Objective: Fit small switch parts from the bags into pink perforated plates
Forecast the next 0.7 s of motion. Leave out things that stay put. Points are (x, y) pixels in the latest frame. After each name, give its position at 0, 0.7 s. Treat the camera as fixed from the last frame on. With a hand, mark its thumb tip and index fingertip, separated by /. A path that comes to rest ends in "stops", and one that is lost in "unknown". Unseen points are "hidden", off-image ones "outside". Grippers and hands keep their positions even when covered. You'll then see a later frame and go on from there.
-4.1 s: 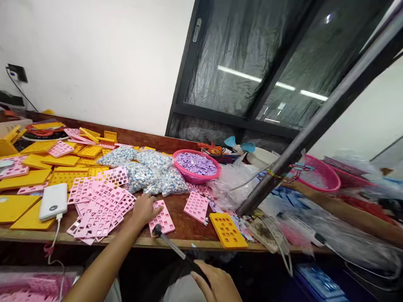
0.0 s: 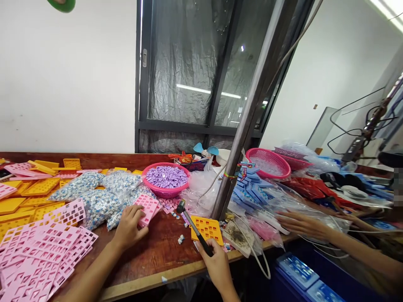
pink perforated plate assembly: (147, 207) (175, 208)
pink perforated plate assembly: (151, 214) (178, 215)
left hand: (144, 225)/(146, 219) (174, 229)/(174, 213)

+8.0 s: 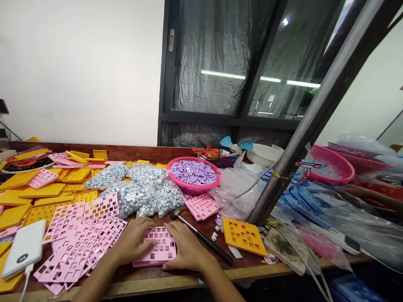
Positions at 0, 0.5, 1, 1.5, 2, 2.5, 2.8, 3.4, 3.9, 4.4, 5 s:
small black-handled hammer: (200, 236) (200, 236) (200, 236) (200, 236) (200, 236) (200, 236) (200, 236) (192, 232) (199, 239) (193, 244) (203, 269)
thin pink perforated sheet: (157, 245) (152, 244) (151, 247) (153, 248) (152, 251) (150, 250) (149, 250) (158, 253) (161, 249) stops
pink base plate: (153, 261) (153, 259) (151, 262) (153, 264) (150, 266) (150, 266) (149, 265) (159, 270) (163, 265) stops
left hand: (153, 244)/(155, 228) (145, 269)/(144, 228) (144, 273)/(144, 231) (149, 268)/(146, 234) (149, 268)/(148, 235) (148, 265)/(146, 234) (148, 264)/(144, 234) (153, 260)/(150, 235) (159, 259)/(151, 233) stops
right hand: (164, 273)/(162, 226) (161, 271)/(159, 226) (160, 273)/(157, 230) (160, 266)/(159, 231) (153, 268)/(152, 237) (152, 264)/(150, 236) (151, 263)/(149, 235) (207, 248)/(209, 245) (208, 253)/(213, 264) (208, 264)/(213, 277) (223, 298)/outside

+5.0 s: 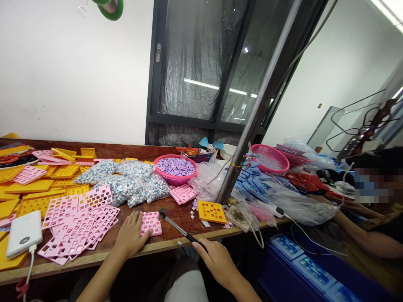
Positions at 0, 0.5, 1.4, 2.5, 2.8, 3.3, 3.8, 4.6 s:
small black-handled hammer: (183, 232) (181, 242) (167, 244) (171, 250) (169, 250) (172, 236) (175, 231) (182, 232)
pink base plate: (154, 234) (151, 232) (152, 222) (152, 237) (153, 237) (152, 234) (153, 235) (151, 231)
left hand: (151, 228)/(142, 212) (143, 222)/(143, 213) (143, 218)/(138, 215) (151, 214)/(148, 209) (151, 212)/(147, 208) (147, 212)/(143, 208) (147, 213)/(141, 214) (145, 211)/(140, 209)
right hand: (195, 242)/(197, 252) (194, 252)/(199, 264) (180, 253)/(184, 261) (184, 258)/(189, 272) (181, 259)/(186, 270) (183, 248)/(186, 258) (182, 241)/(184, 252) (191, 242)/(192, 251)

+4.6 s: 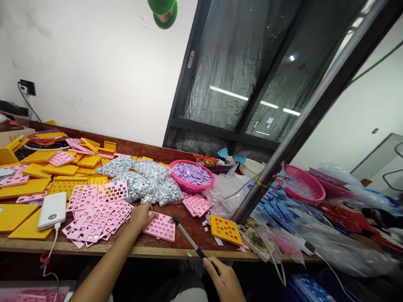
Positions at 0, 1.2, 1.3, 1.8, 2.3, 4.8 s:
small black-handled hammer: (194, 245) (208, 239) (204, 241) (198, 238) (198, 241) (217, 243)
left hand: (157, 213)/(152, 210) (164, 236)/(161, 213) (165, 236)/(161, 213) (163, 236)/(160, 213) (162, 235)/(160, 213) unknown
right hand: (205, 260)/(203, 269) (220, 253)/(215, 253) (218, 253)/(212, 259) (211, 250)/(206, 259) (212, 253)/(206, 255) outside

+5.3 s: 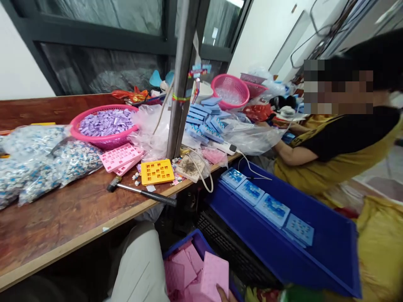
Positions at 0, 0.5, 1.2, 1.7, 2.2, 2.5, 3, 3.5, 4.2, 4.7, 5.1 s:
thin pink perforated sheet: hidden outside (7, 228) (38, 227) (31, 227) (37, 224) (39, 225) (38, 226) (27, 229) (29, 231) (13, 234)
pink base plate: hidden hidden outside (40, 239) (34, 241) (40, 238) (41, 238) (40, 240) (27, 242) (28, 248) (13, 253)

